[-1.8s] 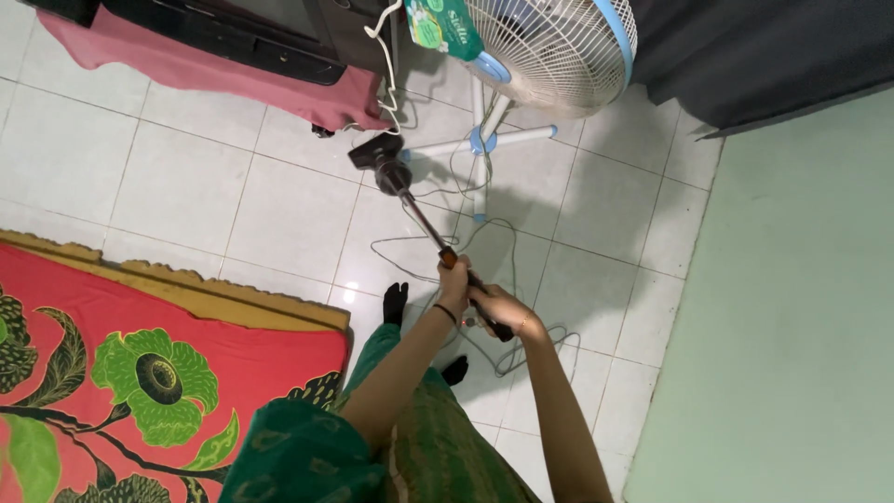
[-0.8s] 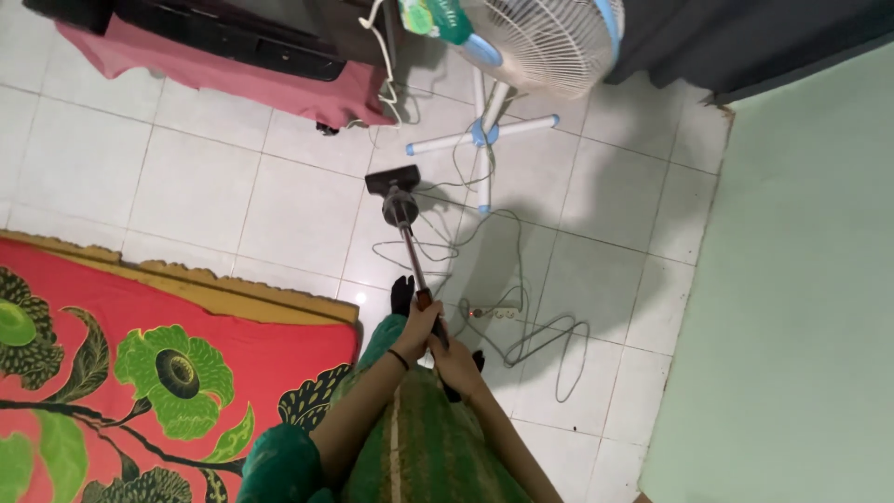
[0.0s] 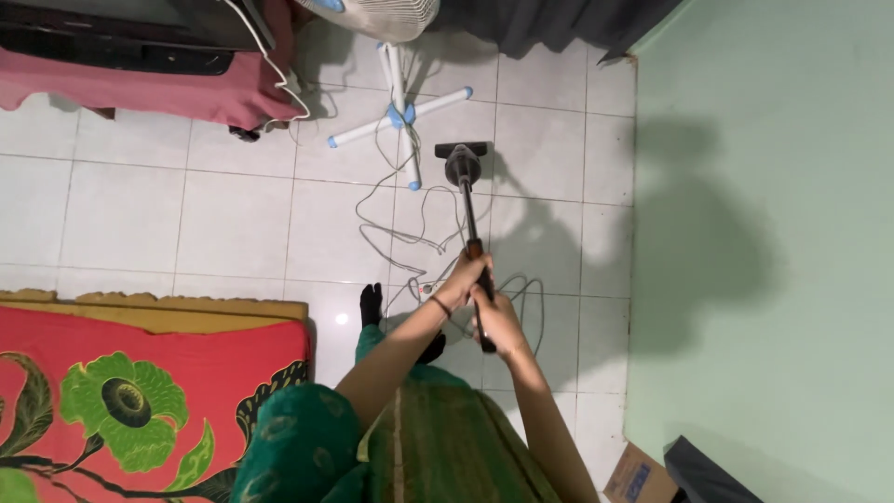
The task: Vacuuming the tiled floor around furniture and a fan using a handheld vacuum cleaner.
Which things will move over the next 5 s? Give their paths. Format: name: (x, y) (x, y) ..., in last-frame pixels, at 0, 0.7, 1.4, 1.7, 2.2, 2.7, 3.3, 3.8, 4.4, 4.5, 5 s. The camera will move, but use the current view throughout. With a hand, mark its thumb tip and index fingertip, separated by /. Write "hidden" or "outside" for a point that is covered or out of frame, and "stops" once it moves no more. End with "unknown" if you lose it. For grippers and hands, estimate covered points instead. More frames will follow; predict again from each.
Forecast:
black stick vacuum cleaner: (469, 219) (466, 226) (468, 244) (463, 194) (484, 174) (525, 159) (581, 228) (567, 215) (578, 209) (574, 196) (563, 102)
left hand: (492, 265)/(483, 255) (495, 275)/(477, 263) (500, 309)/(477, 298) (501, 241)/(475, 235) (526, 219)/(502, 217) (570, 185)/(541, 187) (636, 260)/(604, 268) (616, 244)/(583, 246) (612, 245)/(583, 248) (605, 234)/(581, 232) (598, 142)/(571, 146)
right hand: (475, 288)/(473, 308) (479, 290)/(477, 309) (485, 327)/(482, 349) (478, 252)/(476, 275) (515, 222)/(516, 248) (568, 198)/(571, 219) (660, 274)/(673, 299) (629, 264)/(632, 283) (609, 263)/(611, 288) (604, 252)/(603, 275) (596, 143)/(598, 170)

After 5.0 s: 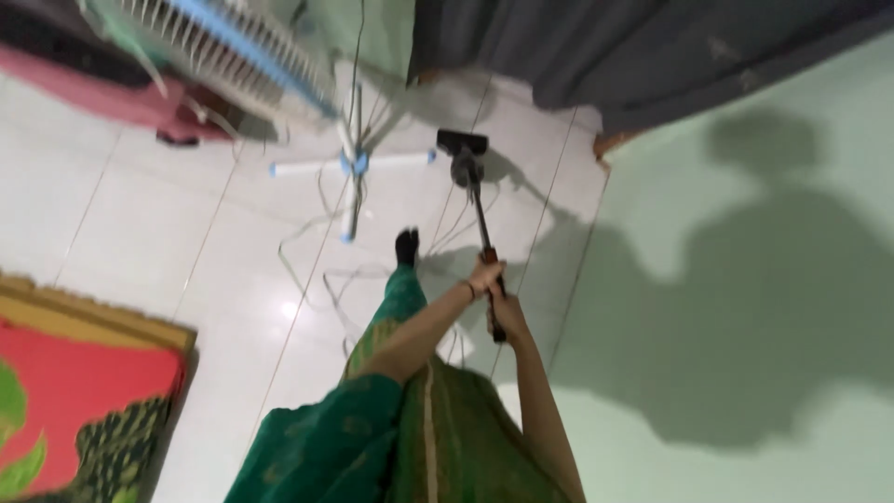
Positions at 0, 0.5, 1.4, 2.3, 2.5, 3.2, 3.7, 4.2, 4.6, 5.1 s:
black stick vacuum cleaner: (479, 217) (483, 145) (432, 140) (436, 170) (434, 157) (486, 208) (481, 337) (477, 346) (511, 258) (528, 232)
left hand: (508, 266)/(488, 255) (517, 192)/(491, 191) (473, 178)/(458, 177) (473, 216)/(456, 212) (467, 198)/(450, 194) (503, 261)/(480, 248) (491, 404)/(473, 386) (470, 400)/(466, 392) (513, 312)/(497, 289) (526, 285)/(509, 263)
right hand: (490, 278)/(487, 305) (504, 200)/(500, 227) (467, 189)/(467, 210) (460, 230)/(461, 256) (450, 212)/(452, 237) (486, 273)/(477, 295) (475, 435)/(465, 444) (454, 429)/(440, 433) (497, 323)/(486, 342) (516, 298)/(506, 315)

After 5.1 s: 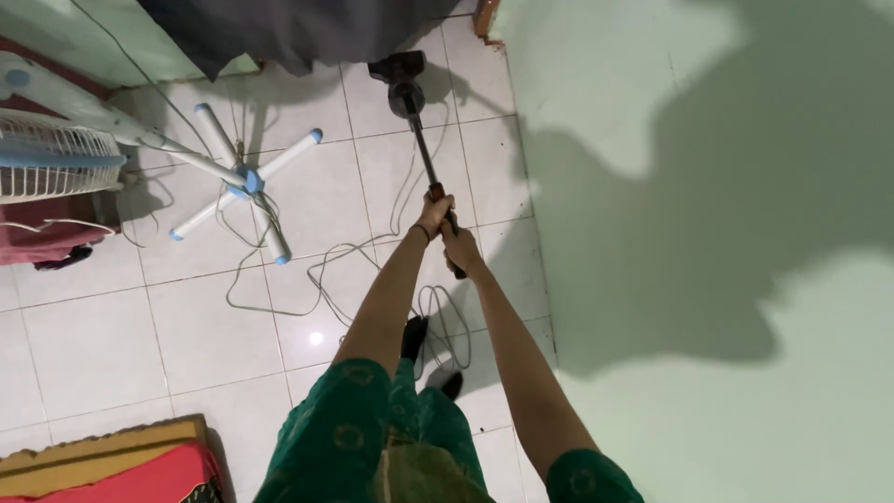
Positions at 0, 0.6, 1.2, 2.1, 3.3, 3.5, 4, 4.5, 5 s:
black stick vacuum cleaner: (425, 152) (496, 294) (518, 358) (527, 159) (552, 385) (563, 427) (579, 480) (549, 453) outside
left hand: (455, 205)/(435, 192) (533, 349)/(503, 327) (540, 422)/(503, 389) (549, 205)/(528, 192) (590, 447)/(556, 417) (598, 496)/(568, 463) outside (579, 487)/(553, 456) outside
right hand: (442, 224)/(442, 244) (518, 372)/(517, 399) (514, 435)/(505, 465) (545, 222)/(537, 242) (570, 470)/(571, 500) outside outside outside outside

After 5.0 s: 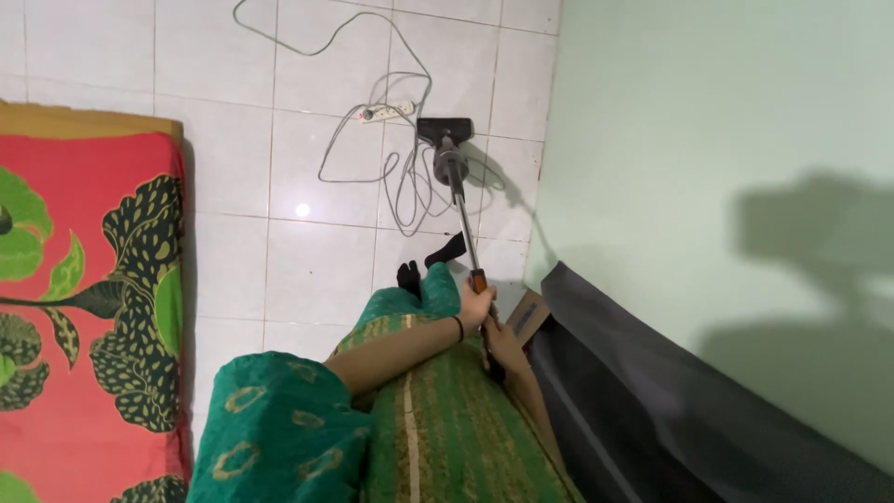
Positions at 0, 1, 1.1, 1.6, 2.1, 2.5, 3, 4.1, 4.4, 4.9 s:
black stick vacuum cleaner: (464, 226) (411, 33) (412, 33) (427, 83) (354, 106) (317, 144) (331, 142) (340, 161) (350, 220) (303, 193)
left hand: (494, 294)/(472, 278) (465, 77)/(440, 75) (468, 75)/(441, 73) (474, 108)/(474, 112) (410, 134)/(411, 137) (366, 168)/(365, 172) (385, 182)/(386, 188) (403, 209)/(403, 211) (415, 262)/(413, 265) (373, 214)/(379, 215)
right hand: (484, 315)/(481, 345) (446, 83)/(451, 110) (447, 80)/(453, 107) (453, 147)/(463, 154) (391, 189)/(402, 196) (352, 214)/(364, 223) (360, 205)/(366, 230) (392, 230)/(400, 252) (413, 292)/(423, 312) (358, 246)/(375, 274)

